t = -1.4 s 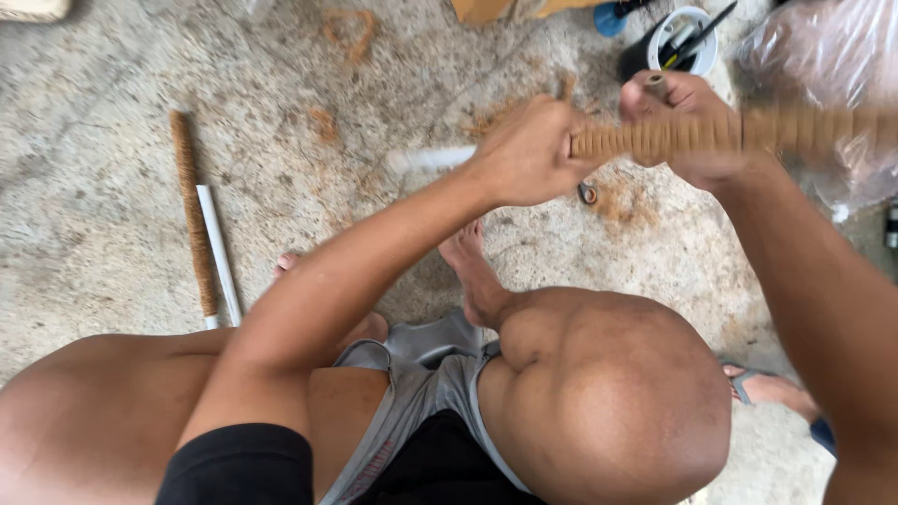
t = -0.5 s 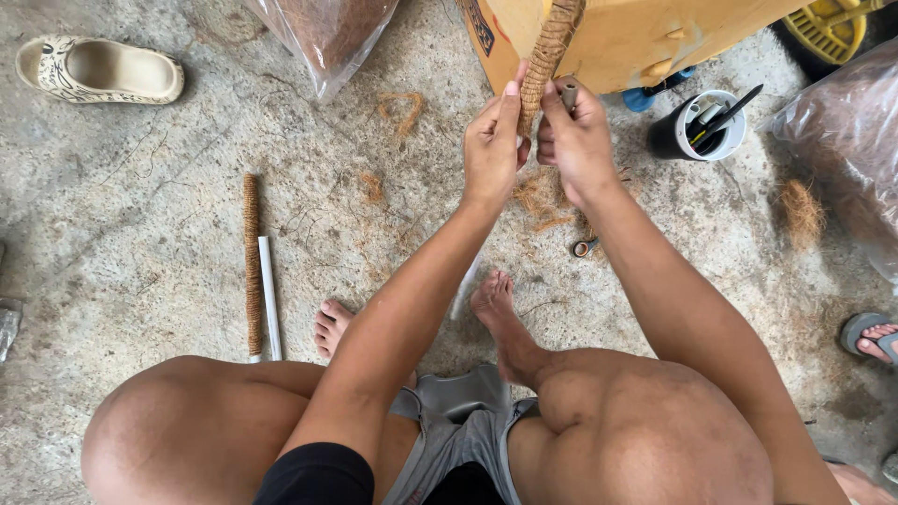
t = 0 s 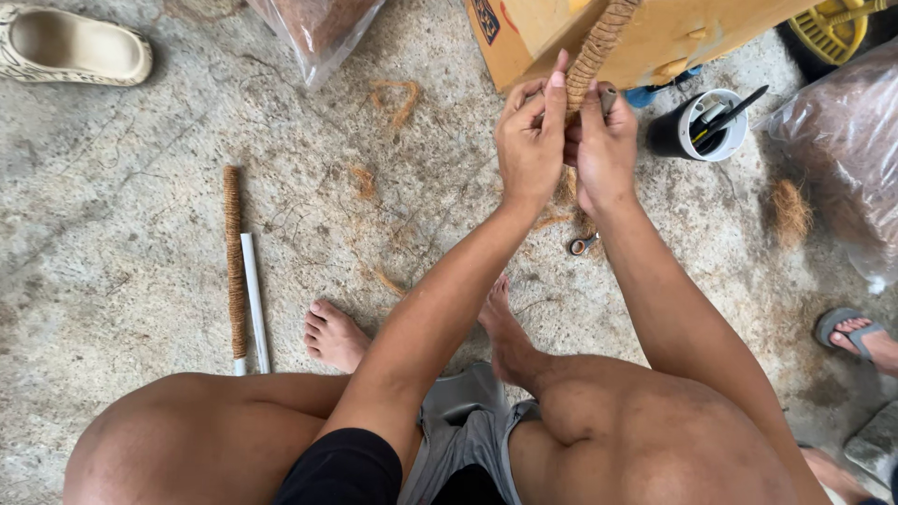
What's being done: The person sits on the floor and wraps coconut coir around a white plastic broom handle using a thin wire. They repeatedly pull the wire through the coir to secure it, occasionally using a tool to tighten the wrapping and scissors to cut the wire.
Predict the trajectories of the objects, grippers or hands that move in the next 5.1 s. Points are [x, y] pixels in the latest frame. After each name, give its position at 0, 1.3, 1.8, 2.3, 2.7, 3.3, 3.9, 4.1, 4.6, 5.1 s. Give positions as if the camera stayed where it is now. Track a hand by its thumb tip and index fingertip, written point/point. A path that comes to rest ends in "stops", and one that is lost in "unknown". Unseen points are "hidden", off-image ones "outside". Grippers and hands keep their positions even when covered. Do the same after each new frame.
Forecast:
coir-wrapped white plastic pole: [572, 105] [566, 115] [577, 111] [548, 110] [532, 103] [512, 81] [513, 87] [519, 83] [526, 91] [518, 97]
small tube spool of black wire: [605, 101] [595, 112] [603, 110] [559, 113] [541, 108] [512, 109] [510, 113] [516, 114] [520, 122] [502, 117]
left hand: [557, 89]/[564, 94] [552, 113]/[549, 93] [570, 133]/[557, 100] [549, 136]/[535, 108] [540, 130]/[523, 105] [525, 122]/[505, 105] [522, 121]/[503, 105] [525, 123]/[505, 109] [536, 115]/[510, 113] [514, 119]/[497, 113]
right hand: [585, 89]/[575, 101] [578, 115]/[587, 98] [588, 116]/[624, 94] [539, 132]/[570, 106] [528, 120]/[550, 105] [509, 92]/[525, 91] [515, 93]/[521, 94] [517, 92]/[529, 95] [520, 96]/[544, 108] [519, 77]/[521, 75]

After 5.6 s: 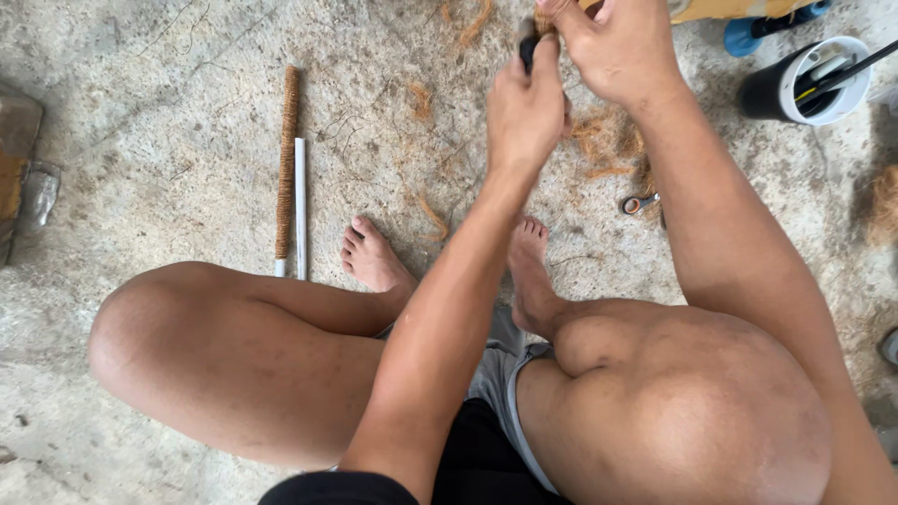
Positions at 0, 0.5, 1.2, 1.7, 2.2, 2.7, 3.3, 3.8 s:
coir-wrapped white plastic pole: [547, 25] [546, 36] [545, 46] [540, 53] [579, 6] [646, 11] [658, 19] outside
small tube spool of black wire: [529, 49] [525, 60] [496, 86] [494, 118] [507, 99] [595, 116] [603, 105] [663, 156]
left hand: [544, 36]/[560, 78] [543, 57]/[543, 81] [519, 62]/[517, 92] [520, 86]/[519, 140] [532, 87]/[523, 94] [571, 133]/[566, 93] outside outside
right hand: outside/[553, 2] [550, 5]/[565, 11] [553, 8]/[566, 3] [536, 7]/[550, 5] outside [563, 114]/[554, 92] [602, 102]/[568, 97] [615, 144]/[629, 122]

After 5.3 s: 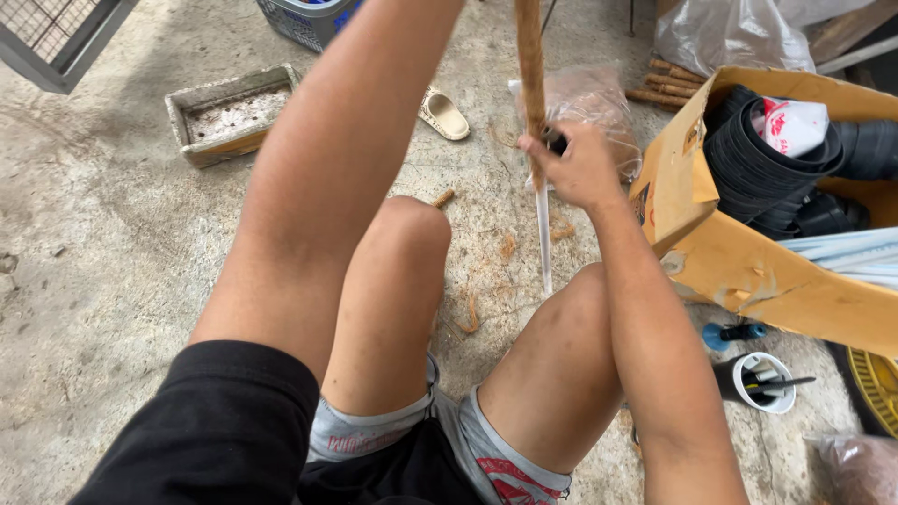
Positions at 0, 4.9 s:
coir-wrapped white plastic pole: [535, 119] [603, 341]
small tube spool of black wire: [556, 142] [637, 352]
left hand: outside [595, 183]/[590, 186]
right hand: [517, 148]/[540, 154] [628, 326]/[616, 335]

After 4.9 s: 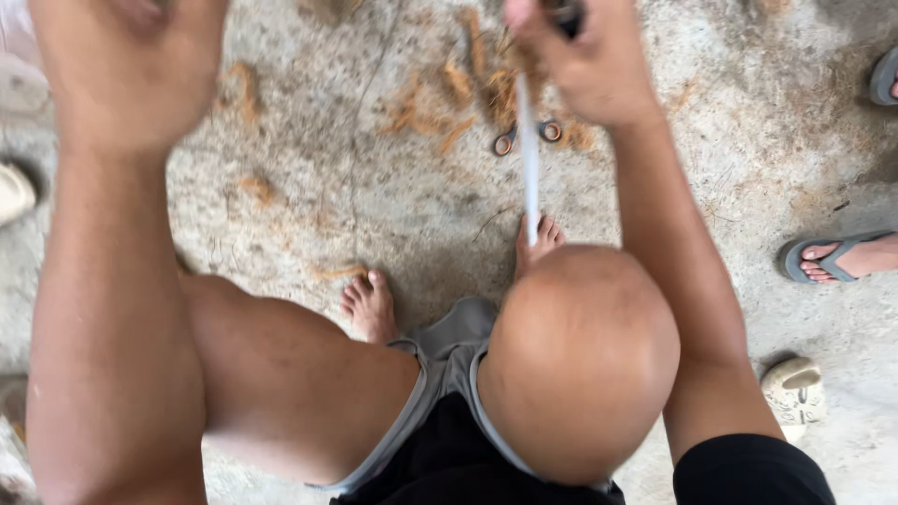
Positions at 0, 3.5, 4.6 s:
coir-wrapped white plastic pole: [523, 70] [466, 62] [455, 65]
small tube spool of black wire: [564, 17] [511, 21] hidden
left hand: outside outside [448, 94]/[441, 73]
right hand: [518, 15]/[520, 32] [477, 14]/[482, 32] outside/[478, 23]

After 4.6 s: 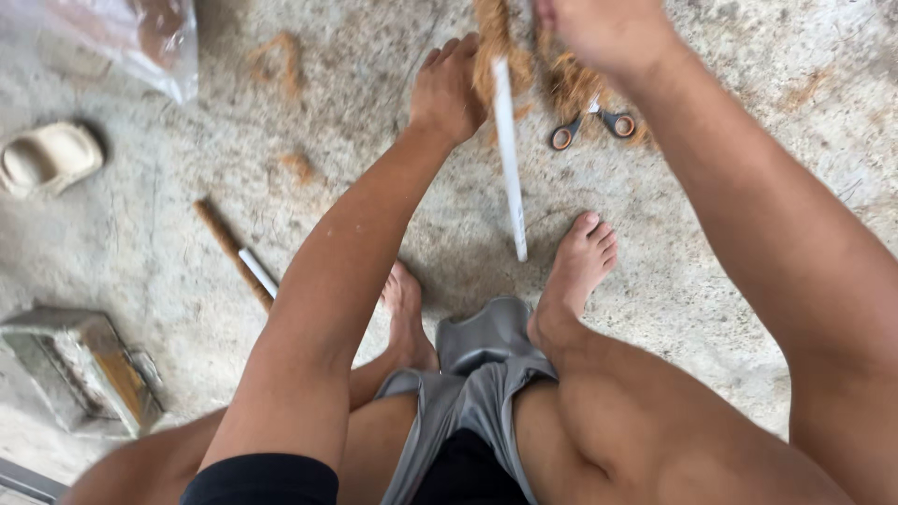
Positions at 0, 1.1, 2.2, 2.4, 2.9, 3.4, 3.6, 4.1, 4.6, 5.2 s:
coir-wrapped white plastic pole: [500, 63] [492, 65] [515, 82] [520, 106] [524, 89] [511, 72] [524, 64] [535, 67] [500, 90] [501, 82]
small tube spool of black wire: hidden outside [568, 32] [553, 45] [579, 33] [608, 18] [612, 21] [625, 36] [540, 80] [582, 53]
clump of loose coconut coir: hidden [509, 67] [360, 96] [376, 116] [502, 88] [496, 84] [488, 78] [404, 71] [431, 70] [359, 89]
left hand: [494, 80]/[487, 53] [506, 58]/[506, 56] [360, 101]/[376, 83] [377, 120]/[376, 113] [499, 118]/[509, 79] [529, 87]/[524, 62] [495, 91]/[493, 68] [397, 75]/[398, 71] [460, 94]/[455, 74] [376, 97]/[382, 87]
right hand: outside/[531, 8] outside/[546, 4] [513, 51]/[544, 40] [500, 70]/[534, 64] [578, 10]/[587, 40] [564, 9]/[558, 37] [566, 9]/[560, 34] [577, 12]/outside [475, 92]/[481, 72] [521, 44]/[533, 61]

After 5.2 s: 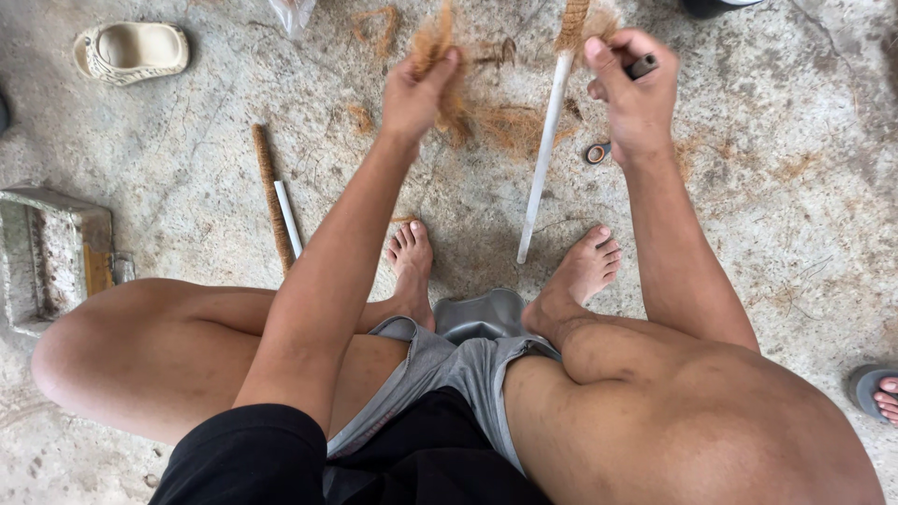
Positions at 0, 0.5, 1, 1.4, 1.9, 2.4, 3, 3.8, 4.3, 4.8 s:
coir-wrapped white plastic pole: [563, 73] [565, 83] [558, 74] [569, 85] [562, 91] [562, 97] [563, 99] [568, 92] [567, 94] [575, 85]
small tube spool of black wire: [638, 69] [592, 88] [607, 65] [596, 82] [603, 54] [591, 61] [606, 51] [584, 67] [561, 82] [587, 72]
clump of loose coconut coir: [438, 53] [452, 56] [501, 81] [458, 77] [475, 87] [500, 115] [505, 122] [449, 48] [463, 59] [374, 50]
left hand: [451, 62]/[458, 58] [467, 63]/[477, 52] [517, 95]/[528, 81] [473, 86]/[483, 75] [484, 106]/[497, 101] [503, 131]/[508, 134] [495, 136]/[507, 129] [457, 66]/[458, 33] [486, 64]/[493, 50] [382, 36]/[385, 29]
right hand: [591, 44]/[595, 65] [541, 90]/[555, 101] [580, 49]/[586, 66] [545, 86]/[560, 100] [549, 51]/[572, 67] [544, 58]/[558, 71] [558, 45]/[571, 60] [533, 64]/[540, 81] [501, 98]/[509, 82] [532, 80]/[545, 62]

